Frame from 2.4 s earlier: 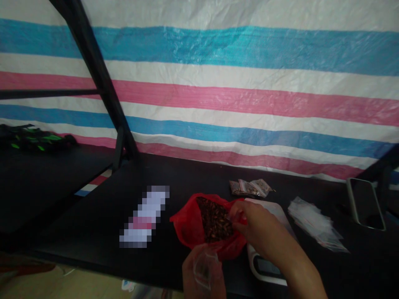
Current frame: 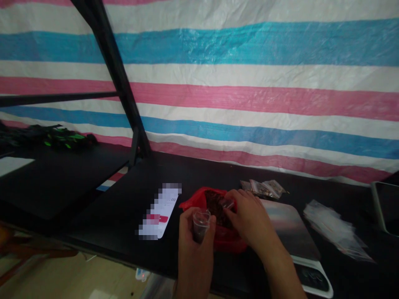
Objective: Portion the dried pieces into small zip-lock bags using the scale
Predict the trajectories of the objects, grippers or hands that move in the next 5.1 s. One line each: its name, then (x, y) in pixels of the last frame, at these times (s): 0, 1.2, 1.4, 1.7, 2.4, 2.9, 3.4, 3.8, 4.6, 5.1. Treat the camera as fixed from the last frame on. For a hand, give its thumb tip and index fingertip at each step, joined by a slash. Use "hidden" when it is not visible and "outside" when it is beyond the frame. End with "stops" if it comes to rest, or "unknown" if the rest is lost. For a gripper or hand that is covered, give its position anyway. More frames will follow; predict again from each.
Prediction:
small clear zip-lock bag: (200, 224) (193, 221) (190, 220) (186, 221) (206, 222) (202, 225) (189, 221) (188, 223) (188, 216) (179, 210)
small clear plastic cup: (227, 204) (224, 215) (222, 216) (219, 219) (226, 202) (208, 207) (221, 201) (222, 198) (229, 203) (216, 204)
left hand: (211, 214)/(200, 212) (205, 207)/(196, 209) (202, 205)/(193, 208) (197, 206)/(190, 210) (218, 214)/(207, 210) (214, 218)/(201, 206) (199, 211)/(187, 206) (197, 216)/(185, 208) (197, 203)/(190, 203) (188, 199)/(185, 200)
right hand: (229, 208)/(225, 202) (233, 226)/(220, 215) (230, 227)/(217, 216) (221, 229)/(211, 221) (232, 205)/(227, 189) (218, 212)/(204, 193) (224, 206)/(216, 195) (225, 203)/(219, 195) (229, 207)/(226, 199) (212, 208)/(207, 202)

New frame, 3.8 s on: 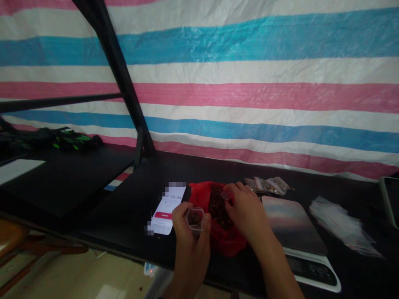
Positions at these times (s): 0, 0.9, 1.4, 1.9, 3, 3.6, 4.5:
small clear zip-lock bag: (195, 220) (194, 212) (186, 208) hidden (202, 236) (212, 217) (214, 223)
small clear plastic cup: (226, 195) (234, 200) (221, 202) (234, 199) (231, 198) (218, 202) (227, 203)
red plastic bag of dried pieces: (218, 218) (227, 219) (226, 217) hidden (226, 217) stops
left hand: (203, 213)/(191, 205) (202, 201)/(196, 201) (194, 196)/(191, 198) unknown
right hand: (230, 200)/(224, 192) (234, 204)/(231, 196) (217, 205)/(212, 199) (230, 199)/(227, 195) (235, 194)/(229, 195) (226, 208)/(215, 194) (227, 223)/(221, 218)

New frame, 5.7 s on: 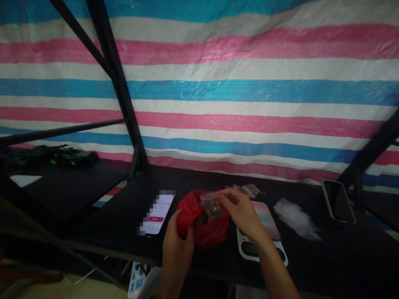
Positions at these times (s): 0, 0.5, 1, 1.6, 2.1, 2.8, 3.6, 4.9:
small clear zip-lock bag: (211, 206) (204, 206) (206, 199) (205, 208) (208, 204) (248, 213) stops
left hand: (190, 220)/(181, 209) (192, 214)/(186, 214) (199, 201)/(195, 191) (197, 200)/(200, 201) (202, 200)/(204, 198) (185, 200)/(190, 198) (191, 206)/(195, 207) (185, 204)/(189, 204)
right hand: (217, 194)/(215, 197) (211, 195)/(208, 197) (212, 191)/(210, 194) (211, 196)/(210, 199) (213, 196)/(211, 198) (252, 197)/(252, 202) (272, 195)/(267, 197) (255, 196)/(251, 196)

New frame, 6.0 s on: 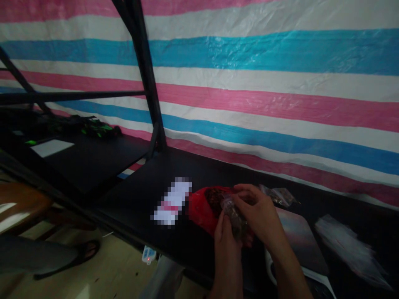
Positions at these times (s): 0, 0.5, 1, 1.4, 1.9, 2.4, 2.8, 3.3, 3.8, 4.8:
small clear zip-lock bag: (234, 217) (234, 220) (235, 221) (258, 207) (294, 233) (294, 233) (294, 233) (290, 229) (239, 223) (240, 221)
left hand: (234, 207)/(232, 205) (228, 208)/(231, 209) (226, 215)/(229, 208) (228, 213)/(231, 202) (225, 213)/(227, 207) (226, 213)/(229, 209) (226, 213)/(227, 210) (231, 219)/(233, 214) (240, 209)/(241, 210) (239, 206)/(240, 219)
right hand: (232, 195)/(232, 190) (229, 199)/(229, 193) (234, 199)/(234, 194) (272, 203)/(271, 195) (312, 215)/(305, 213) (322, 218)/(312, 218) (312, 214)/(302, 216) (304, 211)/(298, 217) (247, 210)/(246, 198) (244, 209)/(246, 198)

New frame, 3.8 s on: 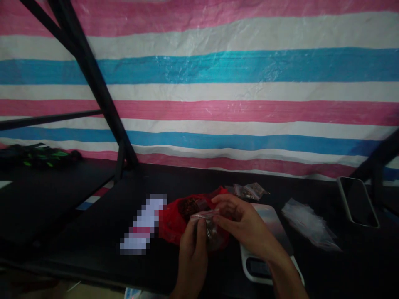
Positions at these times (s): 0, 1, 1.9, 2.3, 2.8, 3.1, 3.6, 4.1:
small clear zip-lock bag: (209, 229) (212, 227) (210, 223) (261, 189) (251, 188) stops
small clear zip-lock bag: hidden hidden hidden hidden hidden (294, 211) (226, 203) (211, 214)
left hand: (206, 215)/(212, 215) (206, 212)/(211, 225) (204, 211)/(208, 214) (189, 215)/(195, 202) (186, 214)/(194, 204) (187, 215)/(197, 208) (234, 228)/(230, 217) (211, 209)/(208, 217)
right hand: (212, 215)/(212, 203) (211, 214)/(214, 203) (205, 213)/(208, 201) (264, 180)/(272, 179) (289, 206)/(291, 205) (296, 206)/(293, 209) (230, 209)/(224, 218) (247, 192)/(237, 196)

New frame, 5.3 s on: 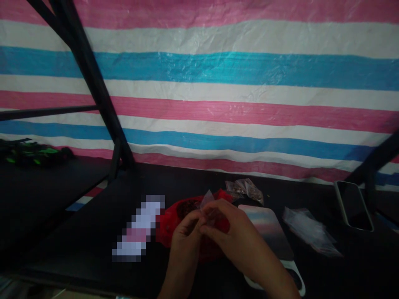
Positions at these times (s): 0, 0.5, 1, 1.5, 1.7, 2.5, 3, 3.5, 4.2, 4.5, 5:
small clear zip-lock bag: (208, 206) (213, 206) (213, 214) (208, 227) (205, 225) (170, 221) (175, 219) (171, 215) (156, 219) stops
small clear plastic cup: (203, 208) (203, 208) (203, 208) (203, 208) (203, 208) (203, 208) (204, 210) (197, 210) (202, 211) (203, 213) (197, 224)
red plastic bag of dried pieces: (191, 223) (191, 223) (191, 223) (191, 223) (191, 223) (191, 223) (191, 223) (191, 223) (194, 232) (196, 229) (194, 242)
left hand: (210, 218)/(207, 218) (216, 216)/(216, 219) (225, 232)/(207, 207) (206, 227)/(207, 210) (204, 227)/(203, 210) (177, 216)/(170, 202) (181, 212)/(176, 201) (177, 207)/(177, 201) (155, 208)/(162, 202) (157, 207)/(163, 202) (155, 210)/(161, 204)
right hand: (203, 227)/(198, 216) (219, 218)/(209, 201) (219, 213)/(213, 200) (217, 218)/(205, 210) (218, 240)/(195, 231) (216, 226)/(202, 215) (208, 218)/(205, 221) (196, 211)/(197, 210) (200, 209)/(201, 207) (200, 215)/(196, 212) (192, 228)/(190, 229)

